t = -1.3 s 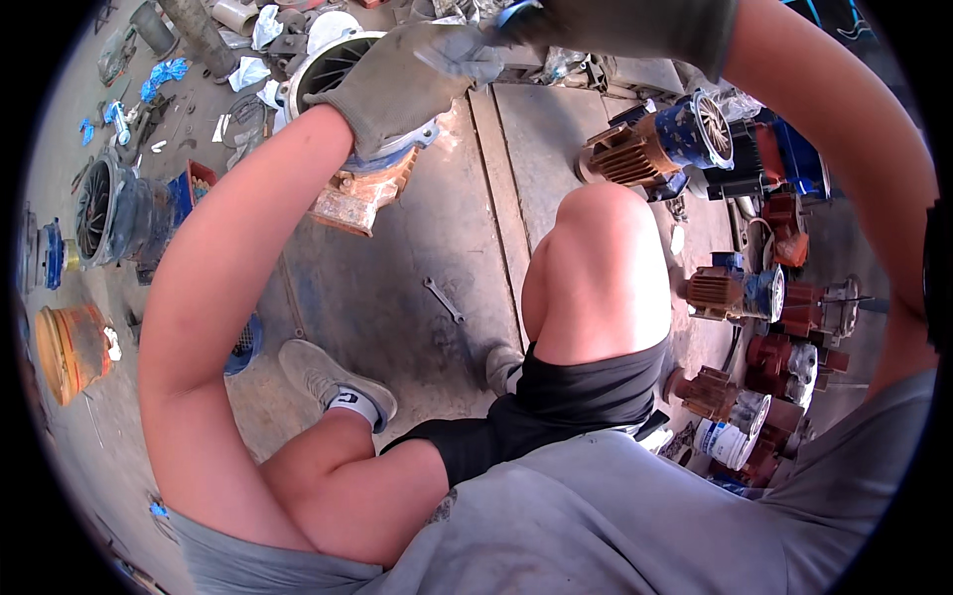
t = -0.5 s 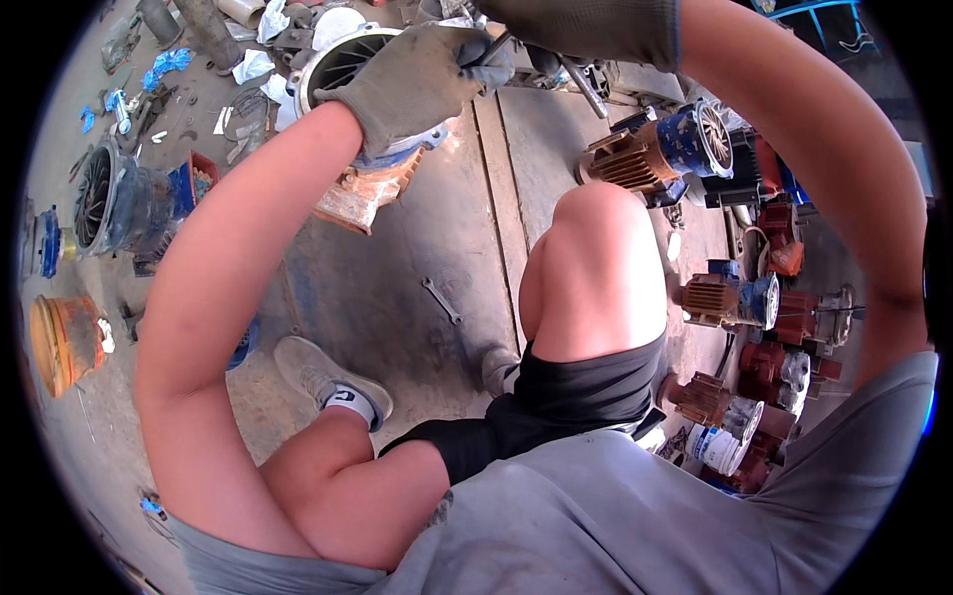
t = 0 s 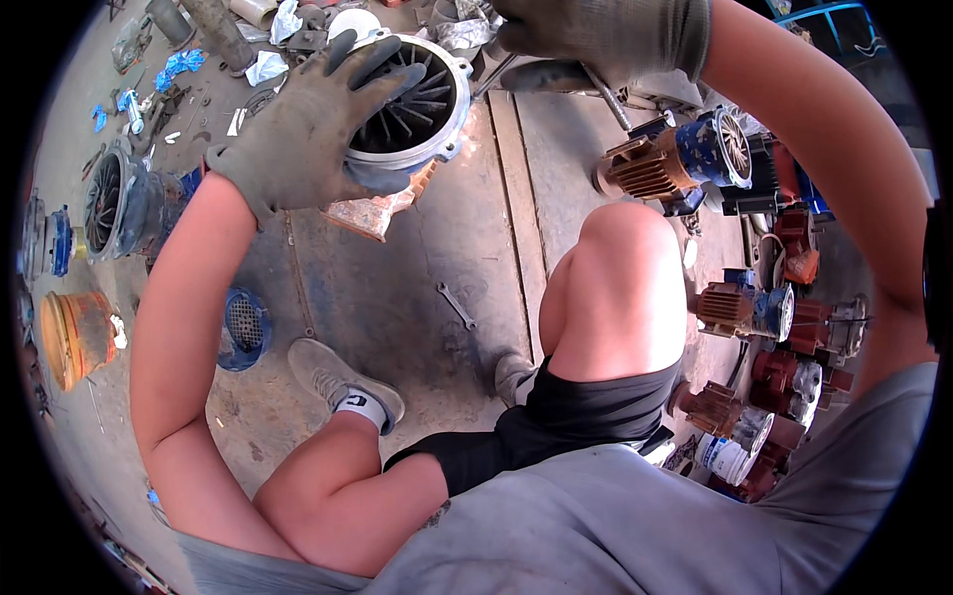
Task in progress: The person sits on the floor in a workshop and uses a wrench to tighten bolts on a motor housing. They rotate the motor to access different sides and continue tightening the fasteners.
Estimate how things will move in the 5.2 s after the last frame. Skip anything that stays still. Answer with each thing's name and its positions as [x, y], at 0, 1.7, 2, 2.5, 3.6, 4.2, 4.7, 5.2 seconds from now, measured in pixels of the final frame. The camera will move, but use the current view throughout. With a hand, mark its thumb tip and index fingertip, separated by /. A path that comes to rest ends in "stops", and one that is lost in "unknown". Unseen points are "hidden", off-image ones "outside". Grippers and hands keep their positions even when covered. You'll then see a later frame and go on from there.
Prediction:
T-handle socket wrench: [508, 62] [517, 18] [511, 11] [589, 44] [499, 131] [519, 113] [479, 123] [530, 127]
rusty motor with blue housing and black impeller: [395, 137] [365, 123] [346, 131] [332, 125] [376, 140] [376, 139] [367, 134] [364, 131]
left hand: [384, 169]/[415, 60] [364, 157]/[395, 51] [364, 158]/[376, 55] [404, 135]/[390, 70] [379, 166]/[386, 43] [397, 168]/[382, 52] [395, 164]/[412, 49] [408, 170]/[389, 56]
right hand: [519, 82]/[542, 44] outside outside [665, 29]/[633, 10] [539, 123]/[518, 97] [534, 115]/[542, 108] [488, 36]/[515, 102] outside/[656, 78]

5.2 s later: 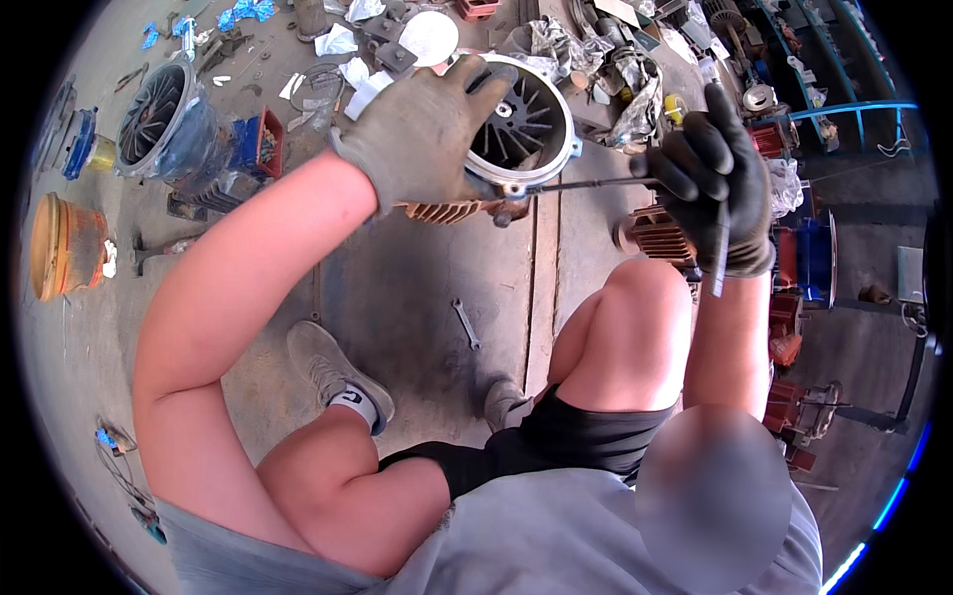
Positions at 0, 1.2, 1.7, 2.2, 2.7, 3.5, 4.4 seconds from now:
T-handle socket wrench: [614, 181] [466, 209] [479, 187] [526, 172] [501, 157] [485, 163] [490, 167]
rusty motor with blue housing and black impeller: [494, 146] [479, 149] stops
left hand: [476, 187]/[486, 75] [441, 158]/[497, 65] [463, 163]/[501, 65] [453, 168]/[480, 73] [461, 160]/[492, 71] [430, 133]/[497, 73] [428, 132]/[484, 78]
right hand: [713, 90]/[723, 169] [529, 246]/[525, 235] [553, 58]/[583, 152] [594, 74]/[594, 39] [534, 131]/[544, 87] [529, 108]/[514, 142] [544, 148]/[518, 94]

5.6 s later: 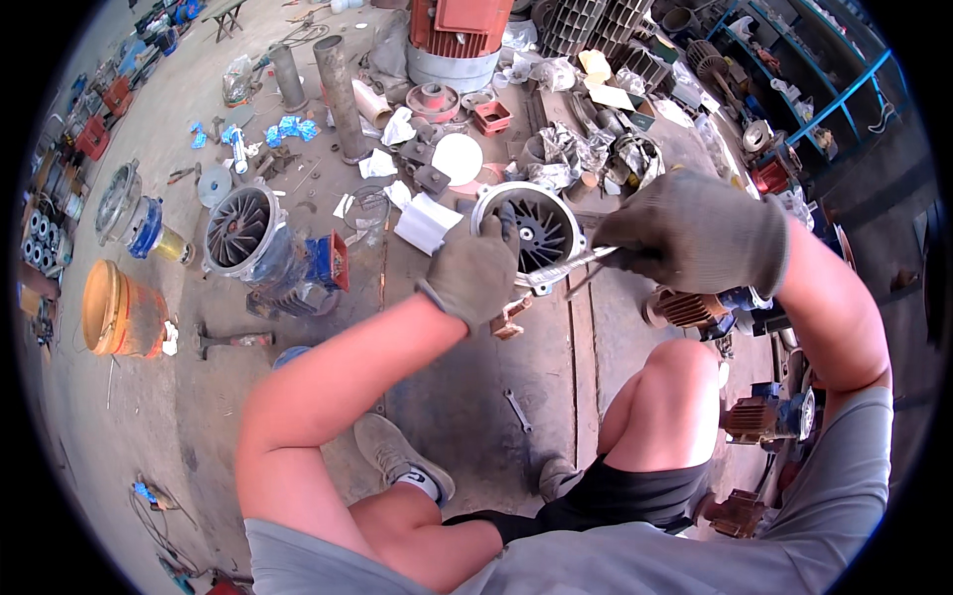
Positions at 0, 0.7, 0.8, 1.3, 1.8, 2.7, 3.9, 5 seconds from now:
T-handle socket wrench: [590, 275] [615, 303] [607, 308] [542, 307] [511, 280] [503, 277] [511, 277] [672, 269]
rusty motor with blue housing and black impeller: [518, 253] [516, 258] [519, 260] [518, 259] [502, 266] [505, 269] [509, 266] [514, 252]
left hand: [498, 266]/[503, 230] [509, 295]/[531, 209] [507, 289]/[531, 204] [506, 290]/[536, 199] [494, 283]/[524, 212] [542, 217]/[543, 190] [534, 208]/[545, 178] [538, 233]/[505, 205]
right hand: [627, 262]/[622, 250] [679, 317]/[651, 301] [674, 318]/[643, 302] [619, 317]/[574, 303] [577, 255]/[543, 261] [522, 253]/[511, 237] [539, 213]/[534, 198] [752, 233]/[735, 230]

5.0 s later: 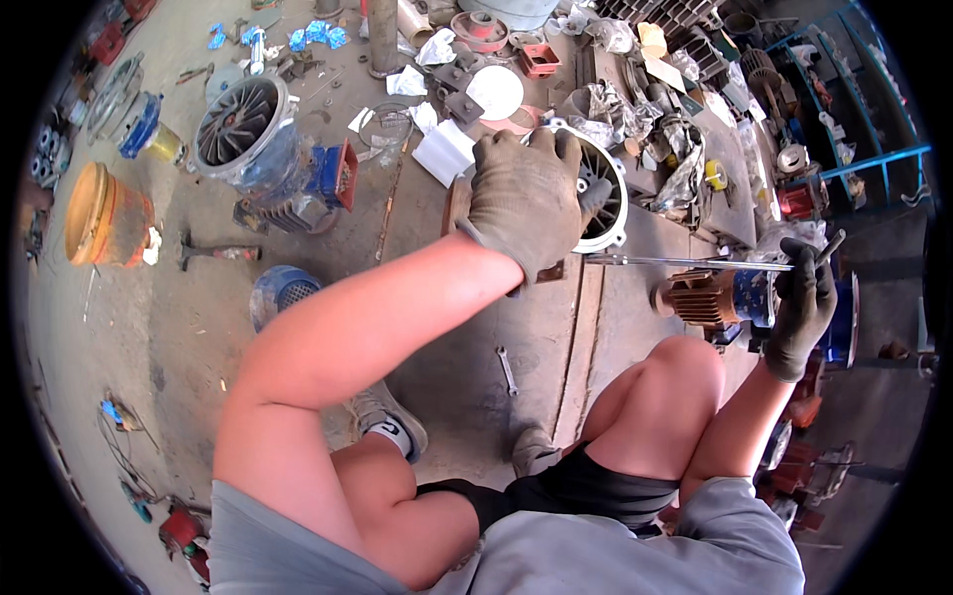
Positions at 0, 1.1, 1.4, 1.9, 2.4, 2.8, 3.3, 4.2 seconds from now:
T-handle socket wrench: [712, 263] [633, 292] [646, 286] [690, 330] [689, 291] [646, 337] [683, 322] [604, 278]
rusty motor with blue housing and black impeller: [548, 202] [553, 206] [558, 208] [541, 211] [547, 210] [478, 208] [504, 206] [548, 212]
left hand: [584, 187]/[550, 148] [555, 146]/[509, 124] [560, 161]/[531, 120] [530, 165]/[502, 110] [521, 150]/[495, 111] [430, 158]/[418, 135] [458, 156]/[439, 132] [532, 156]/[526, 143]
right hand: [802, 253]/[783, 243] [687, 304]/[691, 297] [686, 306]/[694, 294] [711, 307]/[715, 289] [704, 297]/[705, 273] [676, 344]/[674, 326] [710, 323]/[702, 333] [654, 324]/[641, 295]

